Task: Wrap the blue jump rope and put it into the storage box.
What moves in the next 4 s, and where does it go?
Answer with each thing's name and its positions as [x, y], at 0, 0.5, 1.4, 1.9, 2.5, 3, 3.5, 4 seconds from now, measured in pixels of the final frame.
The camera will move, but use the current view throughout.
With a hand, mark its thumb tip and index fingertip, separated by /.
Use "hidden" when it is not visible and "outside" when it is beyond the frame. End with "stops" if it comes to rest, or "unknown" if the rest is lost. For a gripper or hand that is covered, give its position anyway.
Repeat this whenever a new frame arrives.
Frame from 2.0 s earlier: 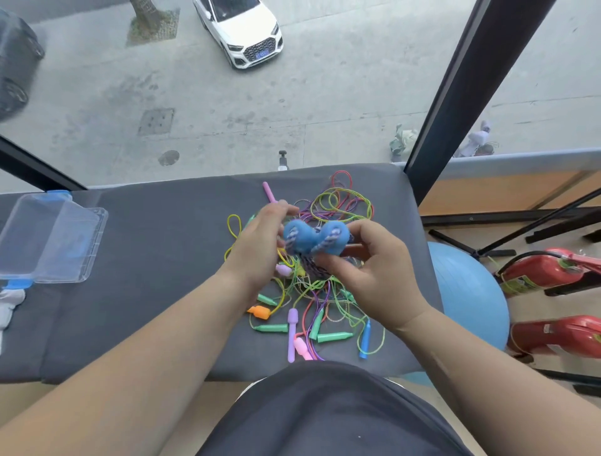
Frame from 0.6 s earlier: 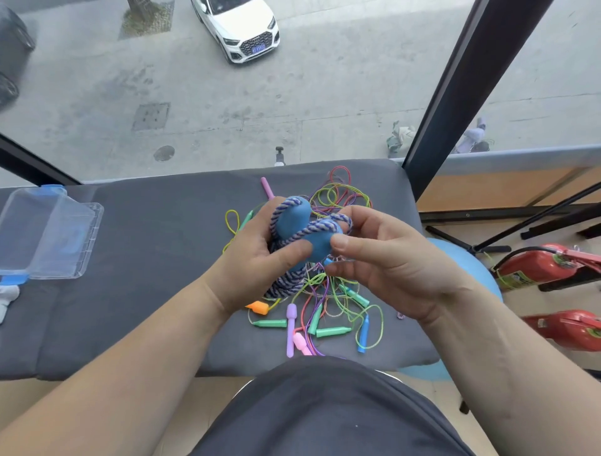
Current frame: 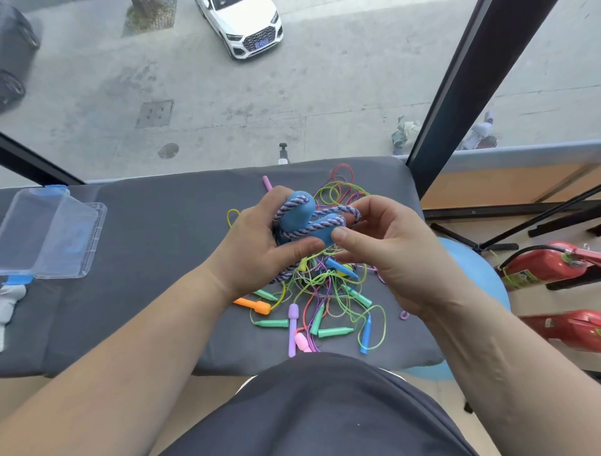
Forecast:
blue-handled jump rope with striped braided cord: [302, 228] [308, 222] [302, 261] [305, 258] [312, 250] [314, 251] [318, 260] [307, 274]
left hand: [321, 238]/[307, 208] [328, 238]/[322, 207] [328, 237]/[317, 241] [338, 232]/[322, 228] [332, 209]/[322, 212] [336, 209]/[325, 209] [328, 224]/[327, 211] [298, 246]/[291, 239]
right hand: [332, 237]/[339, 226] [337, 232]/[338, 218] [334, 227]/[337, 221] [335, 234]/[347, 236] [335, 227]/[351, 226] [337, 222]/[351, 222] [343, 230]/[351, 216] [301, 238]/[299, 216]

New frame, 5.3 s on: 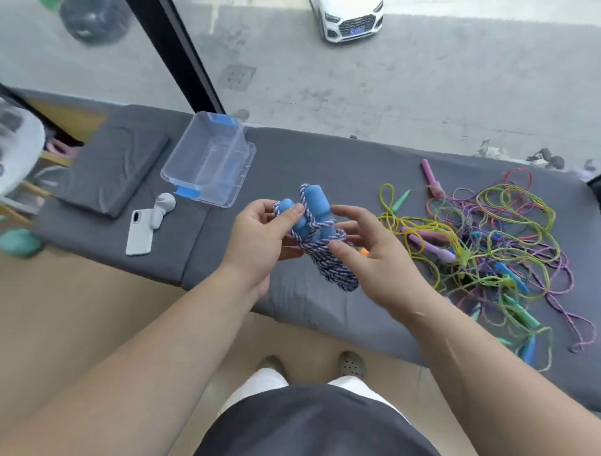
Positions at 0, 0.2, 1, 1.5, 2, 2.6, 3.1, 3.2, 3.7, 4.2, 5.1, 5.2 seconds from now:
blue-handled jump rope with striped braided cord: [319, 236] [274, 224] [159, 191] [184, 164] [193, 185] [194, 179] stops
left hand: [302, 206]/[294, 211] [239, 198]/[237, 192] [110, 181]/[109, 163] [135, 167]/[138, 157] [136, 183]/[152, 171] [136, 163]/[146, 157] [170, 190]/[176, 186] [188, 206]/[194, 202] [343, 352]/[344, 339] [460, 335]/[451, 330] [532, 271]/[518, 251] [521, 281]/[508, 261]
right hand: [330, 243]/[330, 211] [271, 242]/[267, 201] [126, 188]/[135, 170] [164, 158]/[180, 147] [190, 174]/[192, 165] [181, 166]/[181, 165] [200, 237]/[214, 237] [215, 257]/[231, 256] [368, 423]/[382, 414] [507, 408]/[511, 402] [556, 294]/[545, 293] [538, 291]/[526, 288]

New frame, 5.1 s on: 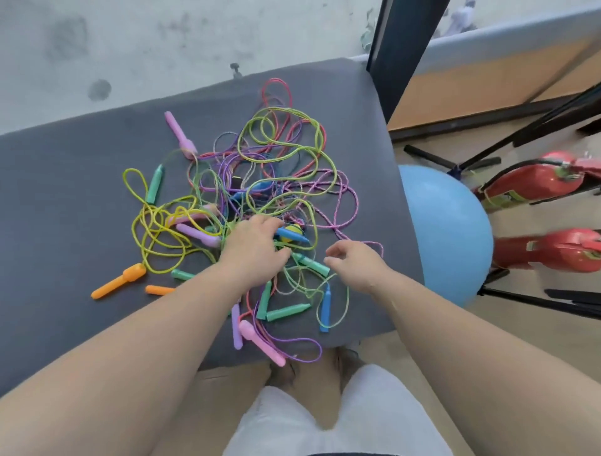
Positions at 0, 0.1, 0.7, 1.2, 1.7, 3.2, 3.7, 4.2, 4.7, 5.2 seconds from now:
blue-handled jump rope with translucent cord: [325, 303] [325, 303] [325, 303] [303, 274] [319, 331] outside [225, 404] [168, 439] outside outside
left hand: [288, 246]/[279, 221] [291, 256]/[284, 231] [252, 290]/[255, 290] [260, 312]/[245, 319] [279, 302]/[277, 258] outside [212, 455]/outside outside outside outside
right hand: [326, 258]/[326, 255] [315, 258]/[312, 253] [307, 283]/[300, 274] [302, 274]/[306, 278] [286, 291]/[293, 299] [351, 339]/outside [274, 402]/[310, 389] outside outside outside

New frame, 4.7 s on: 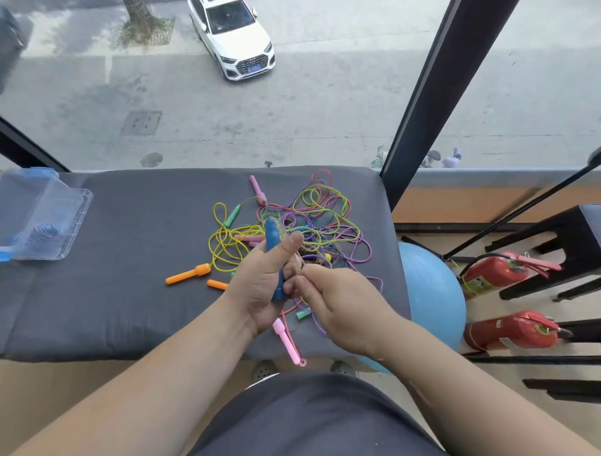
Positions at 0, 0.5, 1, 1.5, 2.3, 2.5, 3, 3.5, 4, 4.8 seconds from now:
blue-handled jump rope with translucent cord: [276, 260] [279, 256] [291, 270] [296, 288] [302, 268] [311, 284] [298, 292] [296, 250] [304, 278] [287, 263]
left hand: [302, 235]/[293, 247] [282, 219]/[293, 250] [294, 252]/[288, 251] [305, 303]/[298, 279] [303, 283]/[290, 268] [306, 300]/[299, 280] [304, 307]/[295, 287] [303, 265]/[289, 252] [299, 296]/[295, 273] [294, 278]/[282, 262]
right hand: [297, 280]/[299, 292] [289, 281]/[302, 267] [294, 290]/[314, 280] [295, 297]/[314, 279] [332, 277]/[345, 287] [333, 281]/[336, 286] [313, 283]/[326, 282] [320, 262]/[338, 273] [316, 262]/[324, 269] [299, 258]/[310, 263]

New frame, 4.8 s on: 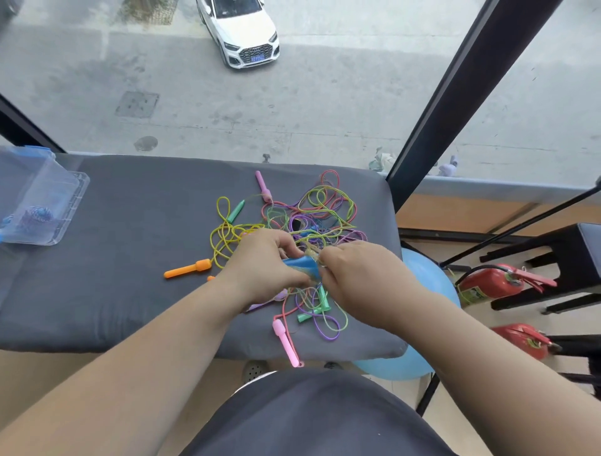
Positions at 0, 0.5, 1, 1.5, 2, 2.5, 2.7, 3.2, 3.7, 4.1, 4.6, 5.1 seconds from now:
blue-handled jump rope with translucent cord: [304, 267] [316, 155] [324, 244] [305, 267] [302, 216] [311, 291] [302, 279] [308, 245] [300, 186] [323, 287] [302, 277] [325, 227]
left hand: [313, 284]/[301, 267] [335, 169]/[312, 157] [323, 268]/[329, 235] [308, 289]/[302, 265] [300, 234]/[276, 217] [306, 311]/[299, 287] [305, 294]/[295, 277] [316, 265]/[297, 249] [306, 208]/[290, 200] [311, 306]/[312, 277] [301, 289]/[293, 274] [318, 240]/[319, 229]
right hand: [320, 264]/[330, 270] [345, 193]/[337, 167] [342, 226]/[343, 233] [312, 234]/[334, 245] [321, 255]/[327, 266] [319, 249]/[334, 256] [311, 252]/[331, 261] [320, 257]/[333, 274] [330, 279]/[339, 292] [363, 230]/[363, 248] [332, 235]/[340, 251] [331, 260]/[344, 283]

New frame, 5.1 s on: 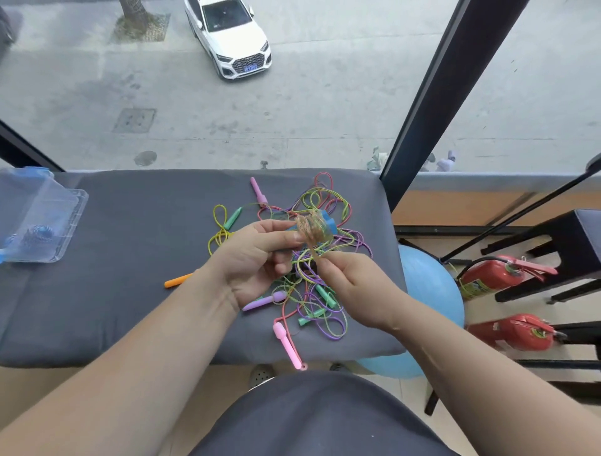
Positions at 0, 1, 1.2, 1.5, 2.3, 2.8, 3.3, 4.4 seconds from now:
blue-handled jump rope with translucent cord: [311, 228] [311, 273] [298, 257] [318, 251] [322, 231] [340, 239] [322, 286] [342, 222]
left hand: [303, 242]/[305, 231] [310, 283]/[297, 267] [307, 266]/[292, 255] [315, 261]/[310, 253] [304, 225]/[304, 231] [317, 231]/[321, 235] [313, 281]/[310, 278] [319, 221]/[324, 234]
right hand: [319, 260]/[333, 282] [315, 252]/[325, 264] [314, 258]/[309, 262] [328, 258]/[333, 265] [333, 251]/[334, 252] [340, 262]/[341, 260] [318, 261]/[329, 261] [341, 253]/[349, 258]

